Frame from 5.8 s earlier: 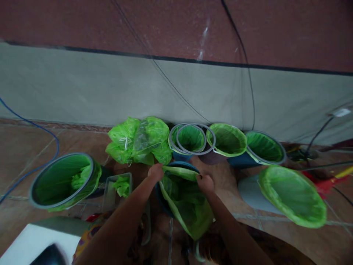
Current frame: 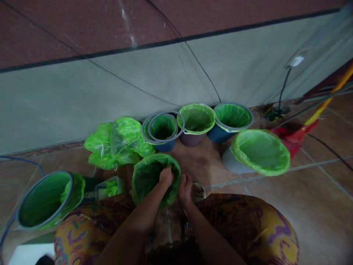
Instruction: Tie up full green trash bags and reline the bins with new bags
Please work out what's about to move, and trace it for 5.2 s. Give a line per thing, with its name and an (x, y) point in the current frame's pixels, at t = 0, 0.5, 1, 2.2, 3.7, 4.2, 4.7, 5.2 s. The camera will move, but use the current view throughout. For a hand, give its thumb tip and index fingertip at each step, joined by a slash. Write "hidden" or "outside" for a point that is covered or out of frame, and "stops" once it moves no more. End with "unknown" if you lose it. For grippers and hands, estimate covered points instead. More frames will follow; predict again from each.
green trash bag: (154, 180) (155, 179) (156, 183) (160, 184) (161, 180) stops
right hand: (184, 175)/(182, 174) (179, 178)/(179, 175) (174, 162)/(174, 160) (168, 161)/(168, 160) (170, 159)/(171, 158) (179, 162)/(186, 157) (168, 154)/(167, 153) (169, 158)/(169, 152)

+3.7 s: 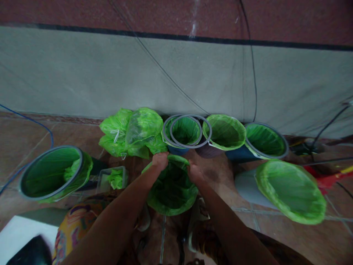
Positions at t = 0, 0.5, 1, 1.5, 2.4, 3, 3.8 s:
left hand: (167, 161)/(168, 156) (169, 151)/(167, 148) (169, 156)/(170, 158) (170, 157)/(167, 159) (166, 160)/(166, 147) (169, 151)/(169, 156) (170, 159)/(168, 148)
right hand: (187, 166)/(187, 165) (198, 173)/(205, 170) (186, 161)/(185, 159) (187, 165)/(187, 158) (190, 165)/(190, 163) (188, 154)/(186, 156) (187, 157)/(187, 153)

